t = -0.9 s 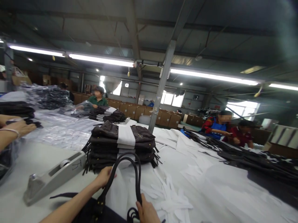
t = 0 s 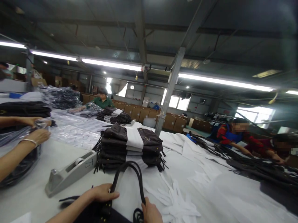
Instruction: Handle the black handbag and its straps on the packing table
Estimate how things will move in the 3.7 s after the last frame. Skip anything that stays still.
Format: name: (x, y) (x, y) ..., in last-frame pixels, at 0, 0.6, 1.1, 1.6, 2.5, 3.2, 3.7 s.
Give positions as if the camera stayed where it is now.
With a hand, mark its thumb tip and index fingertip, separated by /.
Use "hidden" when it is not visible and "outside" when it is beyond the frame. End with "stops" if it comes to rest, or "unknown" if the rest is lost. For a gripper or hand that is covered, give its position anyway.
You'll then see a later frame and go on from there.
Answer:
black handbag with straps: (108, 216) outside (108, 215) (109, 218) outside (120, 222) outside
white paper strip: hidden hidden hidden hidden hidden (168, 178) (181, 209)
right hand: (146, 202)/(145, 198) (147, 203)/(145, 201) (144, 200)/(143, 201) (141, 179)/(140, 186) (172, 207)/(167, 209) (169, 181)/(166, 185) (184, 208)/(181, 216)

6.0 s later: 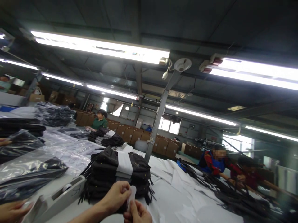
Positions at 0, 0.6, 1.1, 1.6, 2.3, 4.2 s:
black handbag with straps: hidden hidden hidden (105, 211) (103, 208) outside
white paper strip: (131, 196) (130, 200) (134, 197) (131, 196) (131, 182) (115, 196)
left hand: (132, 191)/(130, 195) (132, 193)/(131, 198) (134, 189)/(133, 199) (135, 188)/(134, 188) (133, 171)/(132, 175) (91, 214)/outside
right hand: (134, 198)/(130, 200) (132, 191)/(129, 205) (133, 194)/(131, 197) (133, 193)/(133, 189) (129, 198)/(125, 187) unknown

